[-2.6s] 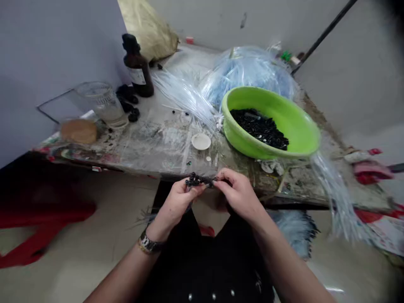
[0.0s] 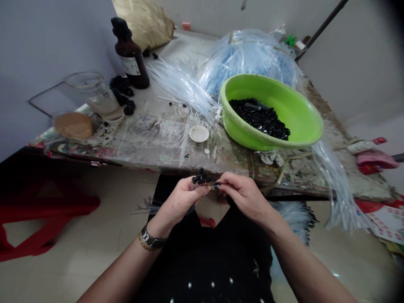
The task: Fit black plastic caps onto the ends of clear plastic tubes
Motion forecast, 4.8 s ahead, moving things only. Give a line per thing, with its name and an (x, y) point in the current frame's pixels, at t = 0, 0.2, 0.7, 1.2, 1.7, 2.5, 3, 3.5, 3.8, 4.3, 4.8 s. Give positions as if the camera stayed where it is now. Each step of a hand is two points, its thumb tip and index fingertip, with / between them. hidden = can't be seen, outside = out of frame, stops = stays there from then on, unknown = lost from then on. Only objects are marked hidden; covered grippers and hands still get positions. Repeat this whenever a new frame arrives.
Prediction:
bundle of clear tubes with black caps: (198, 181) (199, 181) (198, 179) (196, 180) (199, 181) (203, 183) (201, 180) (204, 186) (205, 185) (204, 184) (206, 187)
left hand: (210, 186)/(202, 195) (212, 186)/(204, 195) (213, 187)/(206, 192) (210, 187)/(205, 193) (213, 190)/(203, 198) (216, 192)/(207, 198) (214, 188)/(207, 193) (218, 193)/(216, 191) (218, 192)/(213, 197) (218, 193)/(212, 196) (219, 194)/(219, 192)
right hand: (219, 187)/(220, 193) (220, 187)/(223, 194) (220, 185)/(221, 191) (225, 183)/(217, 176) (223, 188)/(216, 187) (222, 192)/(223, 200) (224, 188)/(220, 190) (226, 184)/(226, 194) (225, 186)/(225, 194) (226, 188)/(225, 195) (227, 187)/(228, 197)

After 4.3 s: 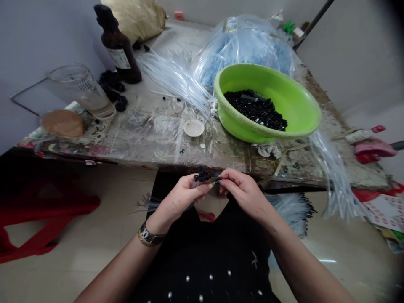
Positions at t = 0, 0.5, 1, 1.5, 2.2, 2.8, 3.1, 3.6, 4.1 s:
bundle of clear tubes with black caps: (199, 179) (201, 182) (203, 184) (203, 181) (200, 181) (202, 180) (203, 177) (199, 179) (310, 175)
left hand: (213, 187)/(208, 191) (215, 188)/(214, 186) (217, 189)/(217, 189) (216, 186)/(211, 190) (210, 192)/(207, 195) (212, 194)/(209, 195) (215, 188)/(212, 189) (218, 173)/(212, 177) unknown
right hand: (221, 182)/(221, 189) (222, 181)/(224, 191) (221, 184)/(223, 192) (223, 180)/(219, 186) (222, 186)/(219, 190) (221, 187)/(220, 194) (225, 182)/(221, 186) (228, 182)/(222, 174) (203, 221)/(208, 180)

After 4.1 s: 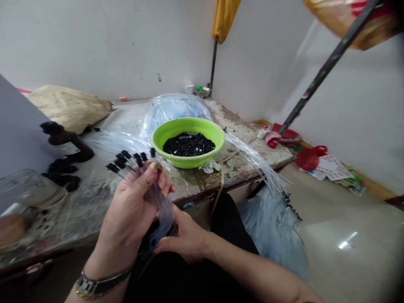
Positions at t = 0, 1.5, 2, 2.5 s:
bundle of clear tubes with black caps: (155, 195) (255, 147) (250, 149) (255, 150)
right hand: (150, 256)/(153, 219) (250, 128)/(251, 128) (241, 145)/(245, 140) (238, 166)/(233, 161)

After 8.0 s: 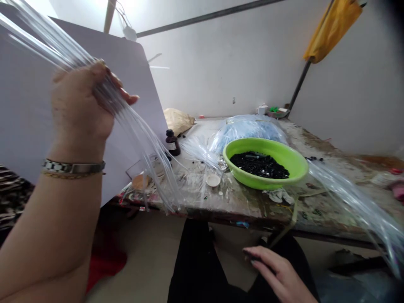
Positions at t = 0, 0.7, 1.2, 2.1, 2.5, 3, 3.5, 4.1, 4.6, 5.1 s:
bundle of uncapped clear tubes: (110, 94) (191, 232) (206, 231) (219, 238) (221, 243) (220, 239) (216, 239) (214, 243) (213, 240) (214, 239)
left hand: (96, 75)/(105, 78) (186, 210)/(185, 210) (200, 221)/(199, 208) (213, 233)/(215, 213) (210, 237)/(212, 217) (208, 235)/(210, 217) (201, 228)/(202, 212) (203, 225)/(204, 215) (203, 230)/(204, 214) (203, 232)/(204, 212)
right hand: (254, 262)/(243, 256) (196, 285)/(198, 231) (217, 252)/(216, 247) (236, 257)/(234, 260) (236, 256)/(233, 257) (239, 252)/(235, 251) (238, 253)/(233, 257) (226, 258)/(222, 259) (226, 256)/(224, 258) (226, 248)/(223, 250)

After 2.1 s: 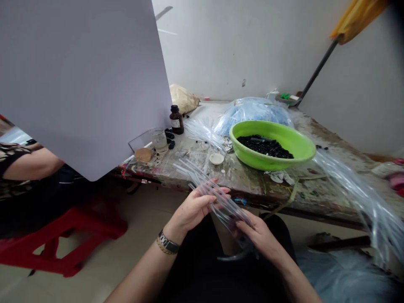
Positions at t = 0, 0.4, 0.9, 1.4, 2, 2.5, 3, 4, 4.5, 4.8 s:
left hand: (216, 198)/(219, 182) (213, 202)/(214, 186) (211, 200)/(212, 186) (204, 194)/(205, 181) (207, 192)/(208, 183) (207, 196)/(207, 182) (206, 198)/(207, 182) (206, 199)/(208, 184) (202, 197)/(203, 183) (199, 195)/(200, 182)
right hand: (235, 221)/(232, 225) (235, 220)/(231, 222) (238, 217)/(233, 218) (237, 218)/(231, 222) (225, 222)/(221, 223) (226, 219)/(222, 222) (227, 212)/(222, 215) (220, 218)/(222, 221) (229, 211)/(230, 219) (230, 217)/(229, 222)

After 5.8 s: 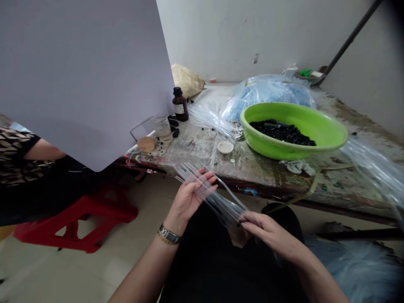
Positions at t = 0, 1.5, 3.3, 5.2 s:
bundle of uncapped clear tubes: (221, 205) (222, 208) (161, 166) (223, 232)
left hand: (203, 185)/(205, 171) (185, 177)/(201, 179) (174, 159)/(173, 156) (240, 249)/(236, 243)
right hand: (240, 223)/(241, 231) (248, 234)/(234, 227) (251, 226)/(245, 217) (254, 213)/(235, 202)

